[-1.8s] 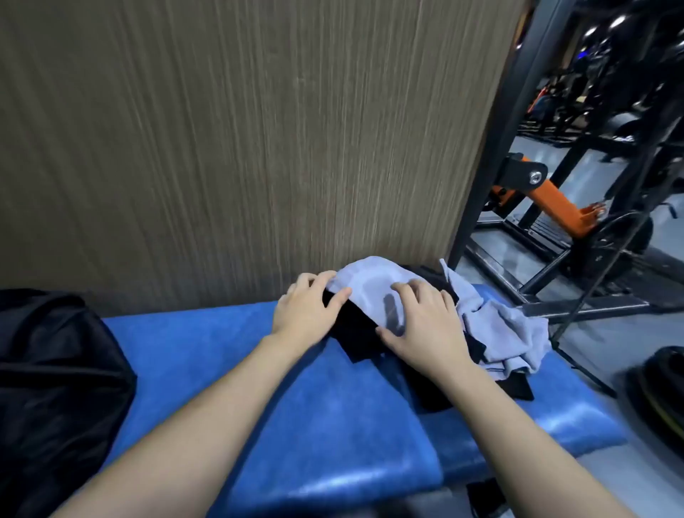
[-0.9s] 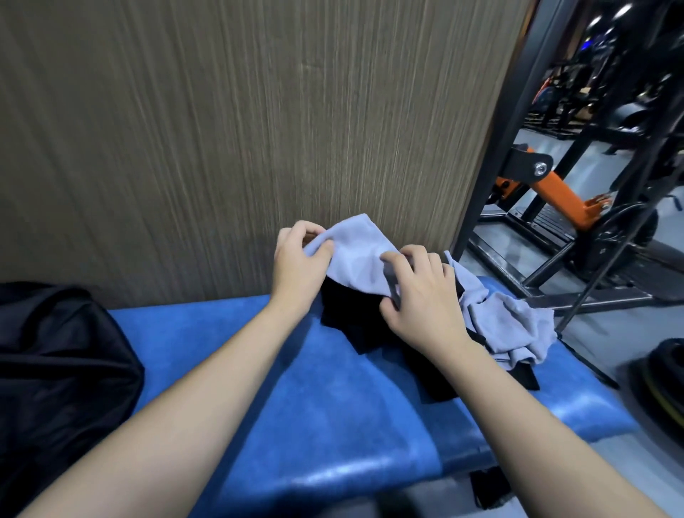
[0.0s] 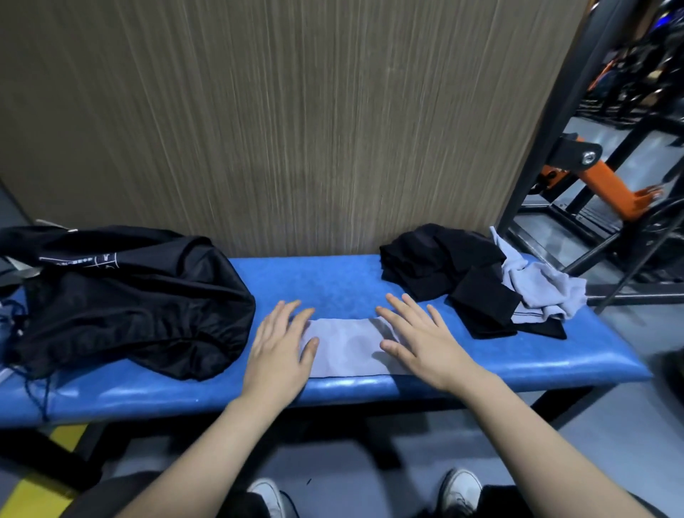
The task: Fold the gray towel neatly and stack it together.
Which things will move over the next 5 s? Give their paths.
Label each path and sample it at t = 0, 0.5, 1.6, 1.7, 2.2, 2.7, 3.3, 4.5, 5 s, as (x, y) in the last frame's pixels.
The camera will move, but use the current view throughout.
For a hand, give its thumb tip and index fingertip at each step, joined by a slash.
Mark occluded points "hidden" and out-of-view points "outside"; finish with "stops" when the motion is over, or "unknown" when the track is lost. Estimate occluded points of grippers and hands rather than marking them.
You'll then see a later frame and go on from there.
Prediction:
gray fabric sleeve: (347, 347) (355, 346) (352, 346) (352, 345) (353, 345) (357, 346) (379, 343) (340, 350) (342, 347)
left hand: (315, 342)/(309, 311) (325, 353)/(312, 315) (346, 351)/(331, 319) (346, 352)/(331, 319) (339, 351)/(324, 318) (340, 349)/(325, 316) (315, 341)/(321, 323) (300, 334)/(309, 321) (309, 331)/(309, 314)
right hand: (380, 343)/(378, 308) (394, 354)/(397, 318) (422, 367)/(407, 340) (413, 366)/(402, 337) (405, 358)/(406, 340) (427, 355)/(413, 342) (460, 342)/(438, 333) (324, 338)/(312, 323) (329, 323)/(325, 315)

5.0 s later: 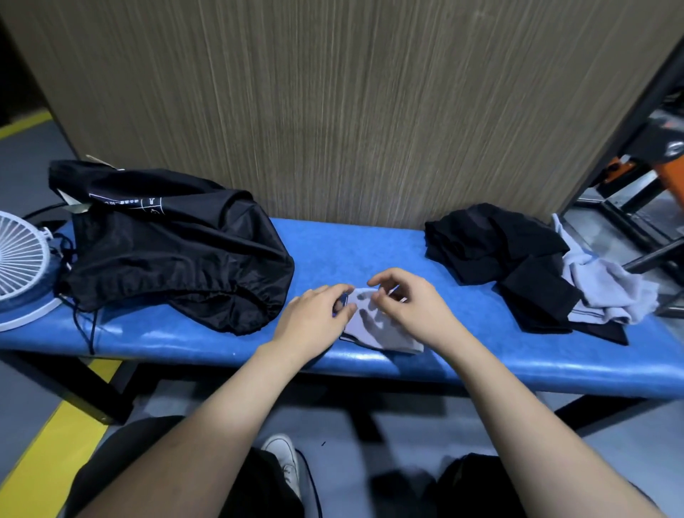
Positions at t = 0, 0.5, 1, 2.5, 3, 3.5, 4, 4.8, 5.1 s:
gray fabric sleeve: (378, 323) (384, 320) (365, 314) (359, 314) stops
gray fabric sleeve: (605, 284) (605, 284) (605, 284) (605, 284) (606, 283) (624, 283) (631, 278) (422, 295) (427, 296)
left hand: (352, 301)/(352, 284) (366, 319)/(369, 289) (360, 329)/(350, 281) (537, 308)/(536, 294) (596, 292)/(602, 269) (627, 295)/(610, 271) (666, 263)/(657, 252) (394, 255)/(387, 244) (379, 281)/(374, 254)
right hand: (375, 296)/(371, 287) (411, 340)/(406, 311) (387, 339)/(384, 302) (602, 312)/(618, 299) (600, 308)/(625, 295) (644, 299)/(640, 292) outside/(675, 274) (474, 312)/(468, 291) (485, 293)/(486, 273)

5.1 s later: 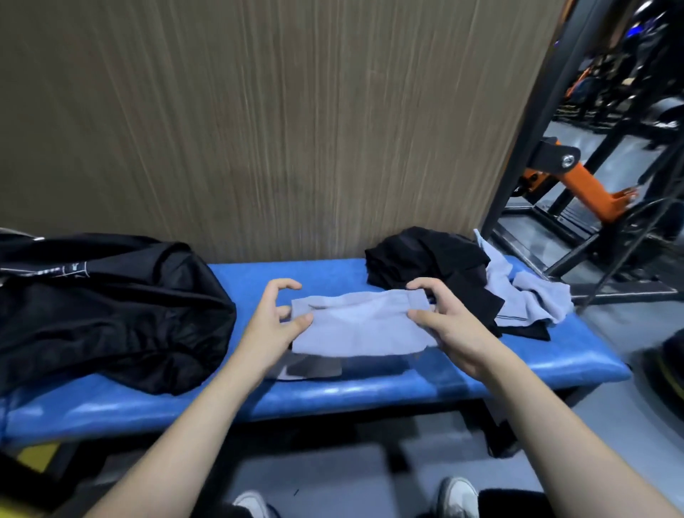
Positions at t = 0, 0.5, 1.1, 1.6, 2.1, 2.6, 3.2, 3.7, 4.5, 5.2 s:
gray fabric sleeve: (308, 366) (308, 366) (308, 366) (308, 366) (308, 366) (308, 366) (308, 366) (298, 379) (250, 380) (275, 356)
gray fabric sleeve: (361, 324) (394, 343) (401, 355) (370, 357) (381, 353) (369, 326) (308, 345) (302, 349) (254, 351) (256, 348)
left hand: (312, 316)/(304, 291) (354, 352)/(358, 313) (358, 354)/(364, 327) (343, 349)/(358, 325) (355, 348)/(364, 334) (343, 331)/(344, 309) (284, 353)/(287, 328) (279, 355)/(278, 327) (225, 356)/(227, 330) (271, 333)/(272, 323)
right hand: (410, 313)/(409, 294) (441, 349)/(434, 326) (450, 345)/(434, 328) (366, 351)/(356, 321) (399, 341)/(391, 321) (384, 331)/(378, 306) (332, 352)/(319, 337) (311, 363)/(306, 334) (262, 364)/(261, 335) (298, 365)/(297, 337)

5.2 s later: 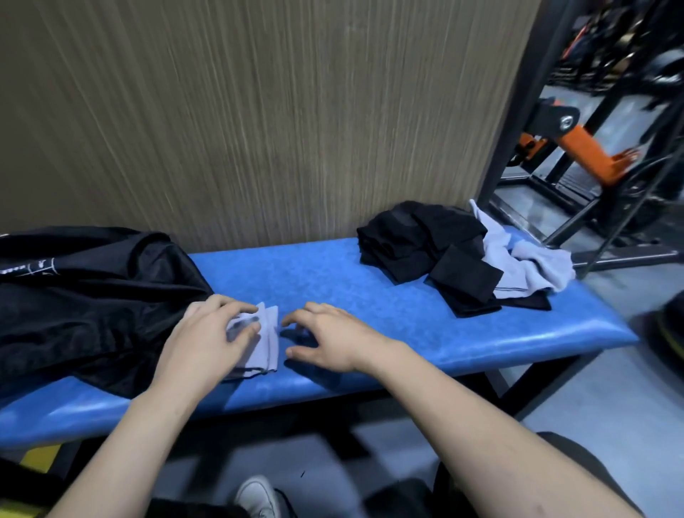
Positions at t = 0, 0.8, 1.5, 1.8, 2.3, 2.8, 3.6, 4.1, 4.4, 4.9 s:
gray fabric sleeve: (267, 344) (215, 348) stops
gray fabric sleeve: (248, 336) (229, 338) stops
gray fabric sleeve: (543, 264) (543, 264) (543, 264) (543, 264) (543, 264) (539, 264) (568, 262) (623, 241) (549, 245) (409, 276)
left hand: (258, 321)/(258, 310) (387, 341)/(385, 324) (479, 309)/(484, 297) (521, 309)/(522, 295) (513, 298)/(510, 285) (505, 296)/(506, 292) (546, 266)/(546, 253) (578, 231)/(603, 217) (500, 226)/(525, 212) (356, 261)/(368, 258)
right hand: (289, 351)/(287, 323) (400, 340)/(397, 326) (513, 313)/(511, 305) (556, 292)/(559, 281) (561, 295)/(546, 268) (557, 280)/(546, 271) (603, 247)/(590, 240) outside/(681, 216) (592, 242)/(585, 242) (474, 270)/(470, 265)

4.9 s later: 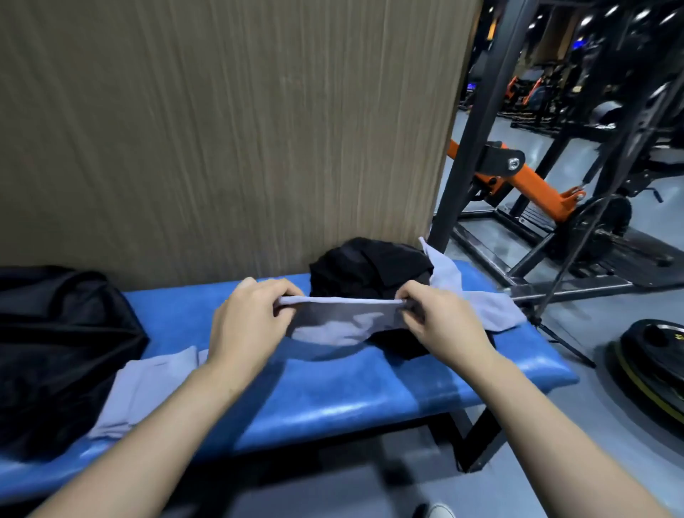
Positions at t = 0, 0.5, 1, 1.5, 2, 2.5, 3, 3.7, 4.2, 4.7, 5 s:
gray fabric sleeve: (342, 318) (277, 336) (278, 355) (281, 376) (287, 377) (287, 378) (290, 376) (291, 377) (292, 377) (328, 367) (327, 368)
left hand: (285, 303)/(298, 300) (231, 336)/(236, 335) (229, 375)/(234, 375) (251, 387)/(238, 385) (239, 398)/(249, 364) (237, 399)/(249, 363) (294, 385)/(295, 342) (291, 391)/(287, 343) (292, 388)/(288, 343) (292, 388)/(288, 343) (279, 396)/(274, 362)
right hand: (408, 310)/(403, 306) (346, 320)/(347, 320) (350, 372)/(346, 366) (362, 369)/(350, 360) (368, 380)/(352, 349) (366, 379)/(351, 348) (343, 372)/(338, 330) (356, 373)/(339, 334) (365, 380)/(347, 358) (404, 366)/(386, 341) (391, 335)/(374, 332)

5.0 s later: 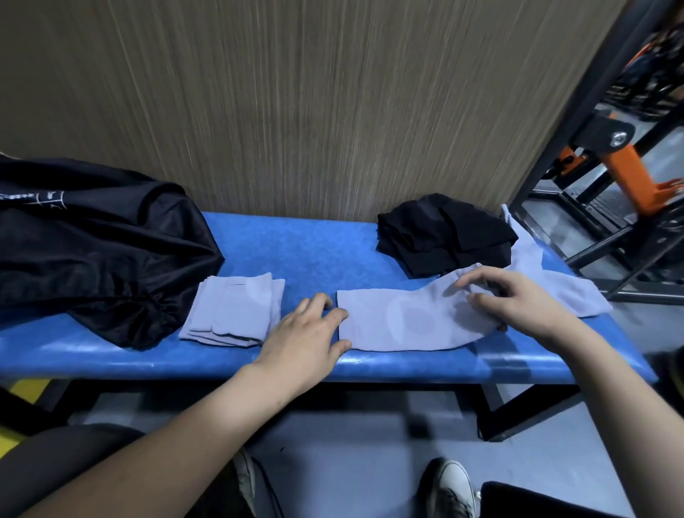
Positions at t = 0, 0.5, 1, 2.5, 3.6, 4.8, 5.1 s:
gray fabric sleeve: (415, 317) (380, 320) (363, 317) (386, 318) (264, 290) (242, 304) (241, 305)
left hand: (354, 335)/(348, 302) (353, 335)/(349, 302) (348, 333)/(343, 311) (357, 323)/(359, 303) (222, 288)/(240, 271) (230, 307)/(233, 267) (227, 306)/(231, 266)
right hand: (474, 299)/(458, 293) (387, 316)/(375, 298) (343, 331)/(339, 283) (411, 335)/(400, 295) (301, 296)/(298, 275) (259, 322)/(258, 290) (254, 324)/(255, 291)

